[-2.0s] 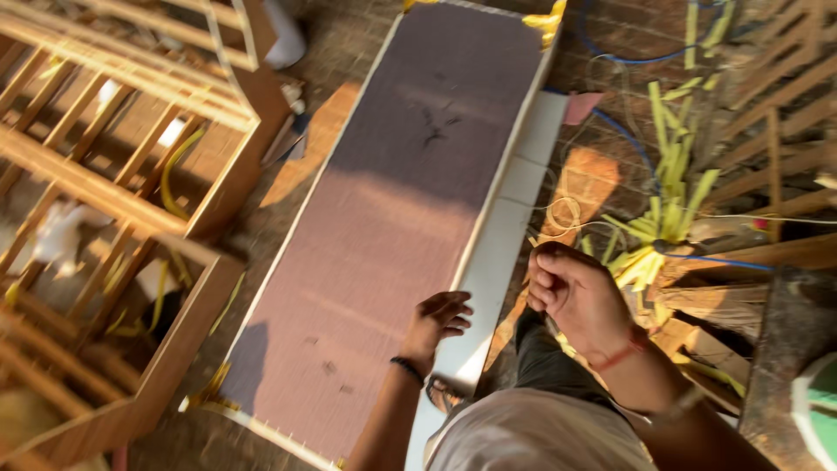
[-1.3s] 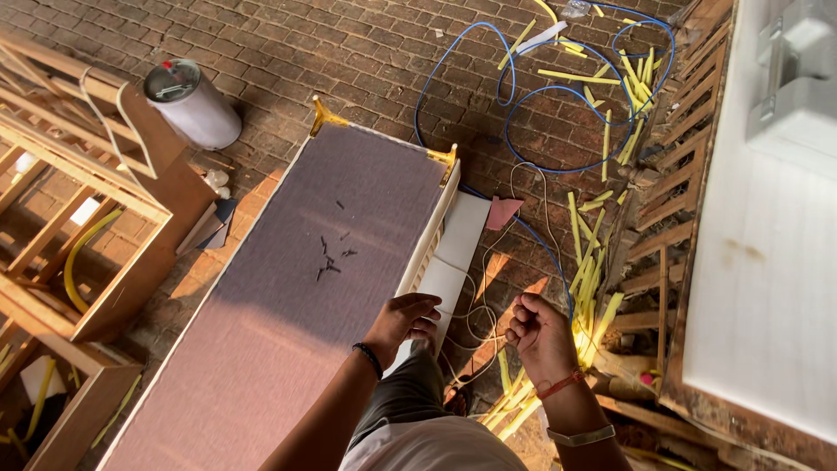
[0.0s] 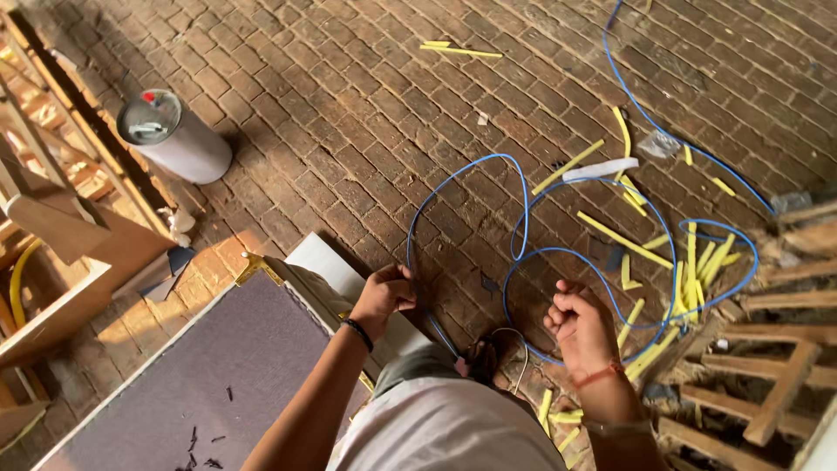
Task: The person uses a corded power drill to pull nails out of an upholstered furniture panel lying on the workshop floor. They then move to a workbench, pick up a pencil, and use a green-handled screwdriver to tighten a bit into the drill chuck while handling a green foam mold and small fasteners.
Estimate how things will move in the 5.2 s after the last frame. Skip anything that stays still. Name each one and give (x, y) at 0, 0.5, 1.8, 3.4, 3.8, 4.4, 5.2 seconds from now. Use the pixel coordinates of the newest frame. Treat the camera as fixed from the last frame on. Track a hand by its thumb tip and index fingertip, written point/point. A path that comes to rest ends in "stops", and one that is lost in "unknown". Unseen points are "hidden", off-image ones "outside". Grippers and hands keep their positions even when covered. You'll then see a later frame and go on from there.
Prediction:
left hand: (410, 287)/(409, 277) (401, 154)/(400, 151) outside outside outside outside outside
right hand: (561, 298)/(563, 287) (514, 139)/(516, 136) outside outside outside outside outside

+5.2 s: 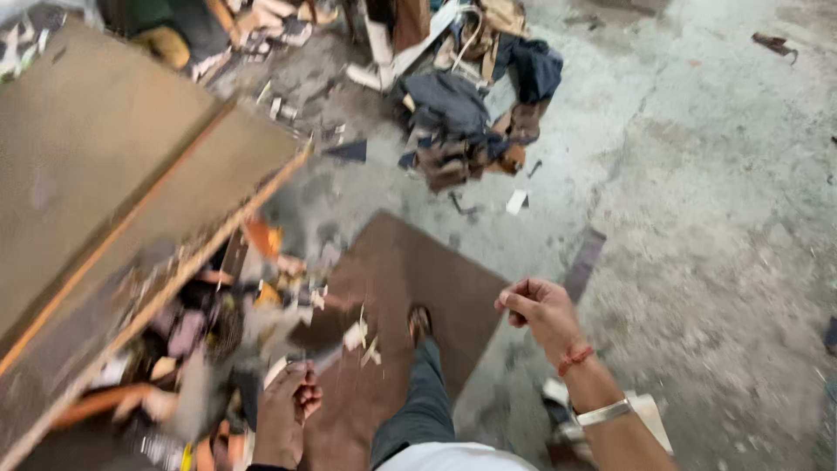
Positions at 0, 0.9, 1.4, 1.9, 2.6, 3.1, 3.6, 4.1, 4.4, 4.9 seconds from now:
green-handled screwdriver with yellow shaft: hidden hidden hidden (402, 31) (583, 15) (532, 162) (461, 289) (382, 469) outside outside
left hand: (301, 370)/(310, 366) (424, 43)/(427, 46) (405, 25)/(403, 26) (403, 34)/(397, 45) (482, 36)/(476, 40) (556, 123)/(562, 135) (504, 263)/(502, 276) (440, 453)/(439, 464) outside outside
right hand: (509, 293)/(509, 299) (471, 25)/(472, 27) (435, 2)/(435, 5) (445, 9)/(443, 12) (556, 24)/(547, 24) (495, 191)/(506, 196) (401, 302)/(415, 311) (300, 470)/outside outside outside

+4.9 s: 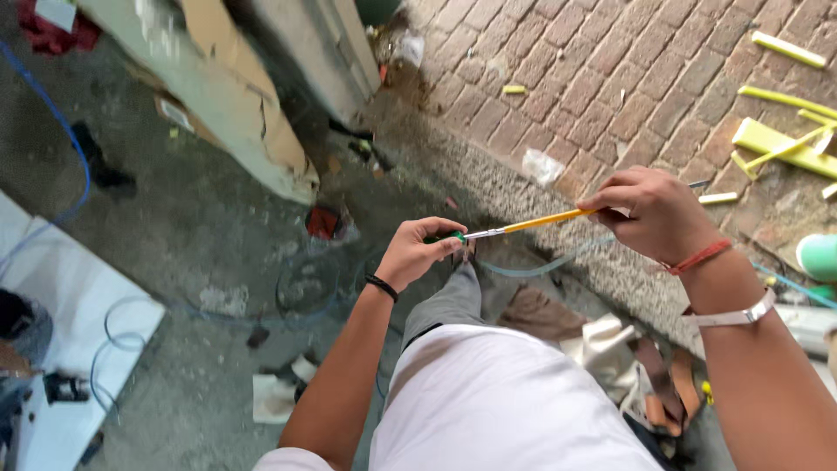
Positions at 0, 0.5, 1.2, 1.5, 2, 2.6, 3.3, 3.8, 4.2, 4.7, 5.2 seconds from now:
green-handled screwdriver with yellow shaft: (515, 228) outside outside outside outside outside outside outside outside outside outside
left hand: (460, 240)/(465, 231) outside outside outside outside outside outside outside outside outside outside
right hand: (591, 213)/(580, 207) outside outside outside outside outside outside outside outside outside outside

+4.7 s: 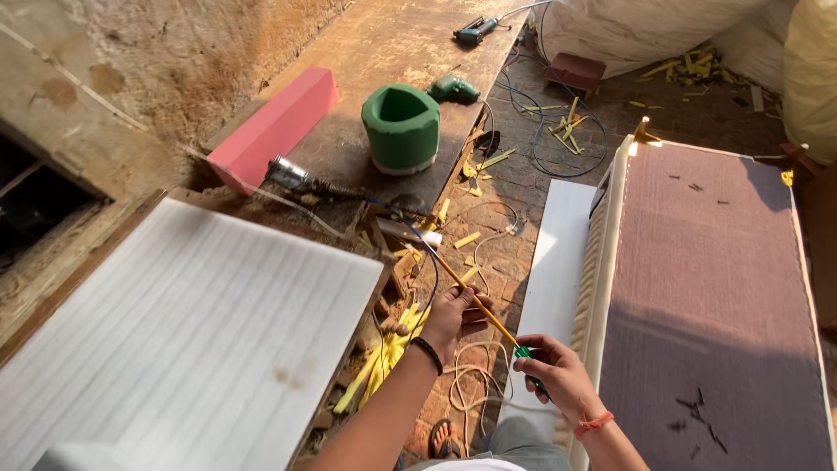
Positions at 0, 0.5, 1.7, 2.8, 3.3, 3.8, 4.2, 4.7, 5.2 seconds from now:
green-handled screwdriver with yellow shaft: (490, 317) (513, 156) (475, 53) (446, 32) (446, 50) (444, 48) (447, 45) (448, 48) (451, 23)
green corded power drill: (452, 90) (452, 90) (452, 90) (432, 97) (429, 76) (433, 75) (436, 70) (445, 74) (439, 101)
left hand: (468, 290)/(477, 293) (486, 144)/(494, 145) (459, 92)/(464, 88) (465, 111)/(426, 104) (449, 87)/(435, 77) (448, 82)/(446, 80) (451, 75)/(451, 72) (450, 76)/(448, 74) (443, 122)/(419, 110)
right hand: (521, 361)/(518, 346) (549, 169)/(542, 161) (485, 17)/(481, 15) (445, 14)/(455, 25) (446, 8)/(445, 18) (445, 13)/(444, 10) (446, 11)/(443, 13) (445, 14)/(460, 12) (461, 7)/(454, 11)

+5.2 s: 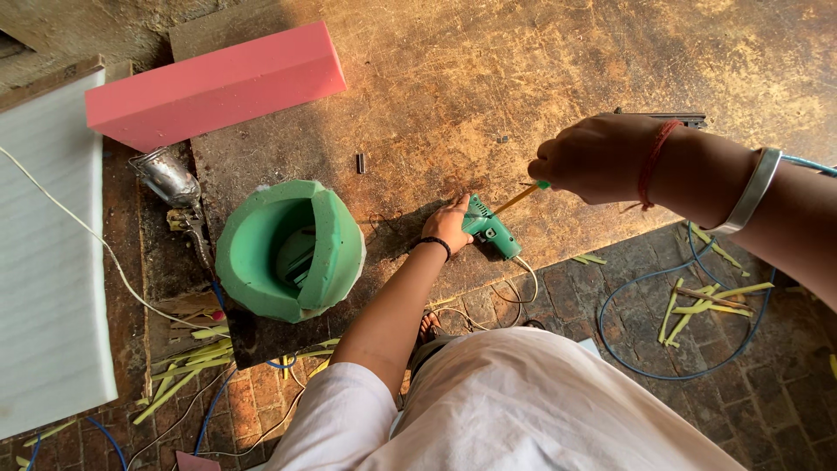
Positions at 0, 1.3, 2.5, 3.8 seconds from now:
green-handled screwdriver with yellow shaft: (526, 194) (512, 209) (518, 183) (516, 176)
green corded power drill: (476, 222) (475, 226) (494, 228) (493, 223)
left hand: (470, 240)/(464, 192) (499, 220)/(504, 193) (505, 207)/(508, 201) (505, 202)/(509, 195)
right hand: (574, 184)/(558, 176) (551, 205)/(552, 196) (507, 178)/(501, 131) (525, 156)/(517, 151)

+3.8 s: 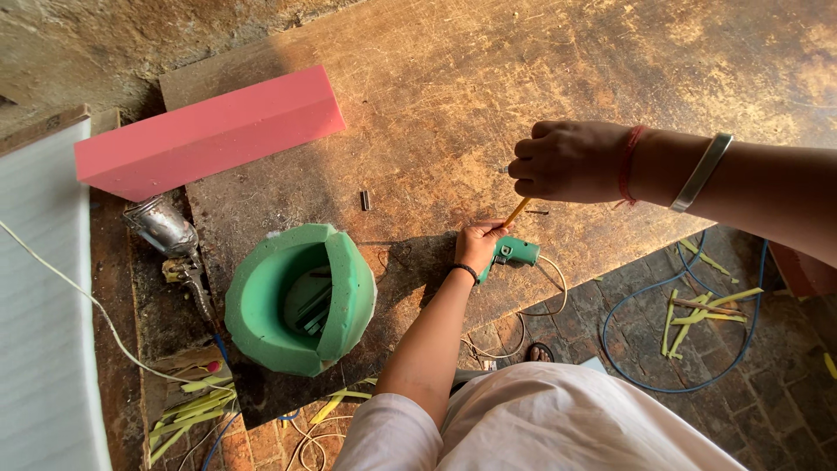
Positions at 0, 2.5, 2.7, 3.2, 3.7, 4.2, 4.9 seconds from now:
green-handled screwdriver with yellow shaft: (521, 207) (519, 176) (534, 186) (529, 195) (528, 193) (478, 179) (479, 191)
green corded power drill: (497, 253) (499, 249) (498, 250) (499, 250) (495, 248) (478, 240) (476, 241)
left hand: (506, 230)/(509, 223) (505, 225)/(509, 217) (508, 226)/(511, 219) (507, 227)/(510, 219) (507, 227)/(509, 219) (478, 220)/(477, 213) (481, 214)/(474, 203)

